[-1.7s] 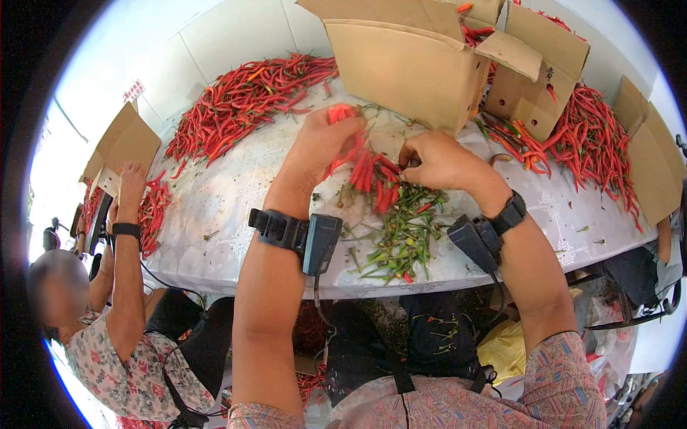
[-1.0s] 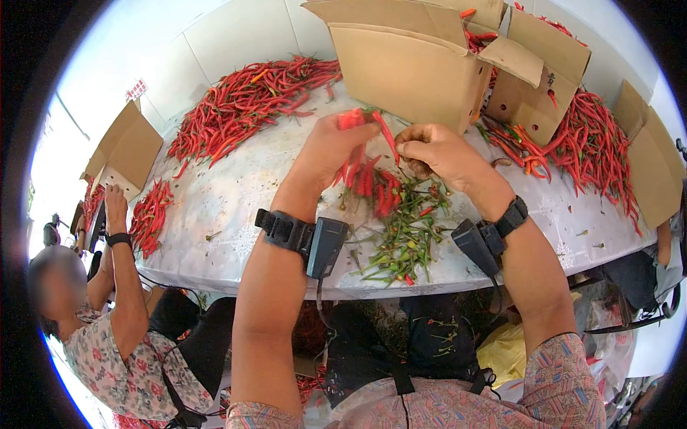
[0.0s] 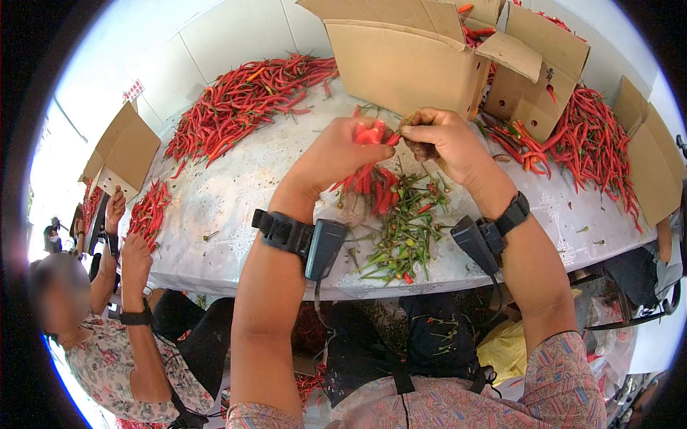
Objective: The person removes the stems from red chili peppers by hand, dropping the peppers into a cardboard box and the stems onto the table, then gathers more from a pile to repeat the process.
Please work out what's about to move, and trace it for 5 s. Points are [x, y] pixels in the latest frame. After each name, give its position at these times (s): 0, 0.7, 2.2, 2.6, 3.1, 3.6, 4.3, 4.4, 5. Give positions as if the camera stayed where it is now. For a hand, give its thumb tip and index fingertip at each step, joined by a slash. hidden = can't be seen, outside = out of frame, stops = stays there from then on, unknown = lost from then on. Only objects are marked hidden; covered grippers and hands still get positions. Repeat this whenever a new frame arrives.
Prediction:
bunch of red chili peppers: [368, 134] [326, 118] [364, 134] [360, 134] [349, 148] [359, 170] [352, 136] stops
left hand: [386, 151]/[387, 145] [336, 119]/[328, 117] [380, 151]/[383, 147] [383, 151]/[389, 145] [360, 170]/[363, 160] [355, 197]/[352, 182] [377, 153]/[375, 151] [381, 157]/[378, 150] [380, 160]/[379, 153]
right hand: [402, 131]/[402, 133] [395, 129]/[403, 151] [397, 131]/[398, 131] [399, 130]/[399, 134] [403, 120]/[403, 136] [390, 142]/[393, 160] [388, 143]/[389, 144] [391, 136]/[390, 140] [394, 133]/[393, 140]

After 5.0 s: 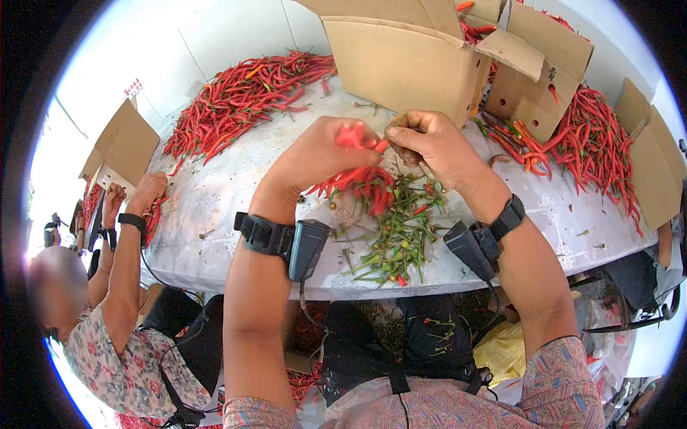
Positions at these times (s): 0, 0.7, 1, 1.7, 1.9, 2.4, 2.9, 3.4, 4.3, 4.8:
bunch of red chili peppers: [352, 137] [331, 127] [353, 148] [340, 116] [343, 115] [335, 111] [289, 16] [453, 16] hidden hidden
bunch of red chili peppers: hidden hidden hidden hidden hidden hidden hidden hidden [377, 167] [355, 136]
left hand: [374, 160]/[374, 152] [348, 140]/[343, 137] [358, 163]/[351, 158] [364, 122]/[362, 125] [368, 118]/[364, 119] [364, 115]/[366, 116] outside/[319, 4] outside [378, 176]/[369, 161] [370, 117]/[378, 125]
right hand: [390, 132]/[389, 139] [395, 130]/[392, 153] [379, 166]/[380, 168] [380, 150]/[383, 152] [380, 147]/[379, 151] [384, 141]/[383, 139] [390, 135]/[385, 133] [396, 141]/[383, 135] [387, 166]/[392, 169] [386, 155]/[387, 154]

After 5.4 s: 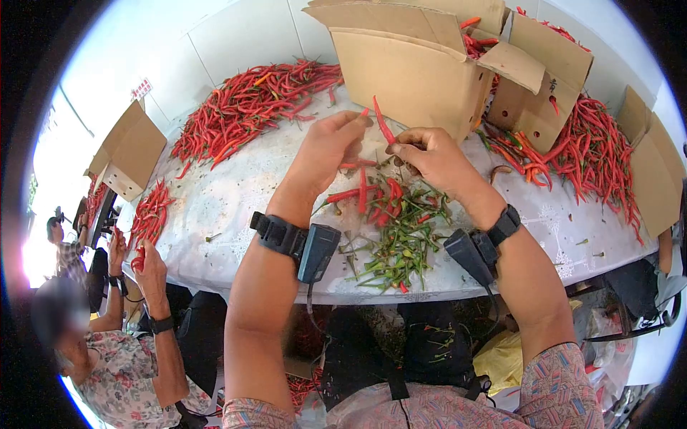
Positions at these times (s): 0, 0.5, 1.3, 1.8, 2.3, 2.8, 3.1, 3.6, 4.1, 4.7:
bunch of red chili peppers: [357, 134] [363, 136] [375, 154] [350, 130] [361, 118] [324, 113] [375, 142] [378, 142] [363, 135] [349, 157]
red chili pepper: [383, 123] [381, 143] [386, 151] hidden hidden hidden hidden hidden hidden hidden
left hand: [363, 120]/[369, 126] [372, 148]/[375, 129] [390, 157]/[373, 158] [351, 118]/[363, 123] [361, 111]/[386, 107] [330, 106]/[337, 102] [385, 153]/[382, 149] [392, 152]/[396, 149] [377, 139]/[386, 139] [350, 169]/[348, 158]
right hand: [393, 151]/[393, 154] [398, 156]/[398, 153] [411, 149]/[414, 145] [396, 144]/[405, 152] [384, 162]/[385, 155] [396, 151]/[393, 159] [401, 147]/[401, 158] [405, 139]/[404, 138] [417, 126]/[409, 136] [395, 140]/[395, 156]

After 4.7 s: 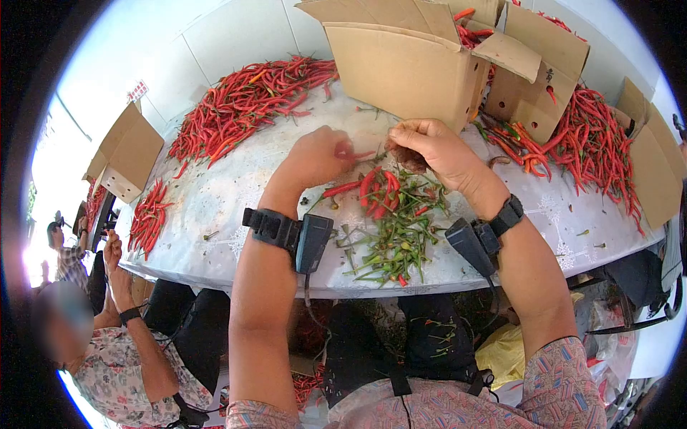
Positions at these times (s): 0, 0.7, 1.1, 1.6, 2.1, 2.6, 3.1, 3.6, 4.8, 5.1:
bunch of red chili peppers: [345, 150] [345, 148] [337, 118] [346, 125] [361, 139] [366, 141] [358, 156] [350, 135] [347, 134] [348, 170]
left hand: [347, 163]/[344, 152] [349, 155]/[346, 148] [366, 123]/[370, 132] [364, 125]/[358, 116] [381, 147]/[379, 146] [386, 152]/[374, 152] [361, 170]/[357, 165] [379, 148]/[372, 151] [369, 153]/[368, 144] [351, 190]/[339, 182]
right hand: [390, 131]/[391, 148] [390, 136]/[396, 145] [391, 137]/[390, 142] [394, 140]/[395, 145] [399, 135]/[398, 139] [399, 140]/[403, 134] [404, 133]/[400, 134] [399, 133]/[401, 140] [411, 121]/[412, 137] [388, 153]/[395, 165]

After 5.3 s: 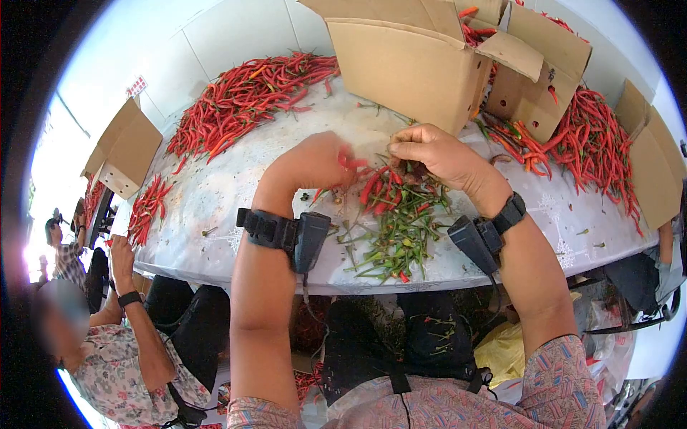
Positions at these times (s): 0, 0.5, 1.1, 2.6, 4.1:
bunch of red chili peppers: [347, 160] [342, 114] [345, 114] [346, 116] [341, 123]
left hand: [348, 179]/[340, 174] [368, 120]/[370, 120] [372, 116]/[371, 118] [367, 106]/[369, 113] [365, 127]/[367, 130]
right hand: [388, 151]/[392, 164] [387, 144]/[387, 148] [390, 135]/[387, 136] [392, 136]/[390, 135] [397, 176]/[399, 161]

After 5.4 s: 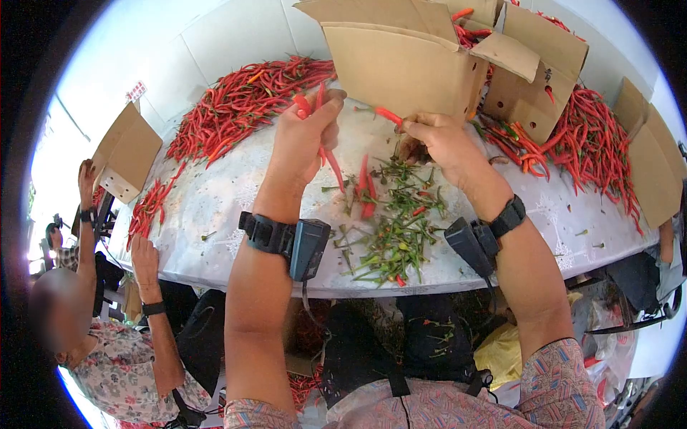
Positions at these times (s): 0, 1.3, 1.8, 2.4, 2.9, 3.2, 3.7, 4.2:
bunch of red chili peppers: [311, 113] [357, 137] [353, 150] [345, 137] [346, 120] [345, 121] [337, 116] [322, 112]
red chili pepper: [391, 117] [381, 145] hidden hidden hidden hidden hidden hidden
left hand: [337, 102]/[340, 96] [383, 151]/[384, 146] [366, 165]/[355, 165] [363, 160]/[357, 160] [371, 124]/[369, 123] [376, 124]/[370, 125] [364, 117]/[359, 122] [340, 102]/[345, 105]
right hand: [403, 122]/[399, 131] [394, 130]/[391, 135] [409, 120]/[399, 126] [388, 140]/[387, 148] [377, 153]/[379, 154] [382, 152]/[382, 151] [385, 146]/[382, 145] [386, 153]/[382, 156]

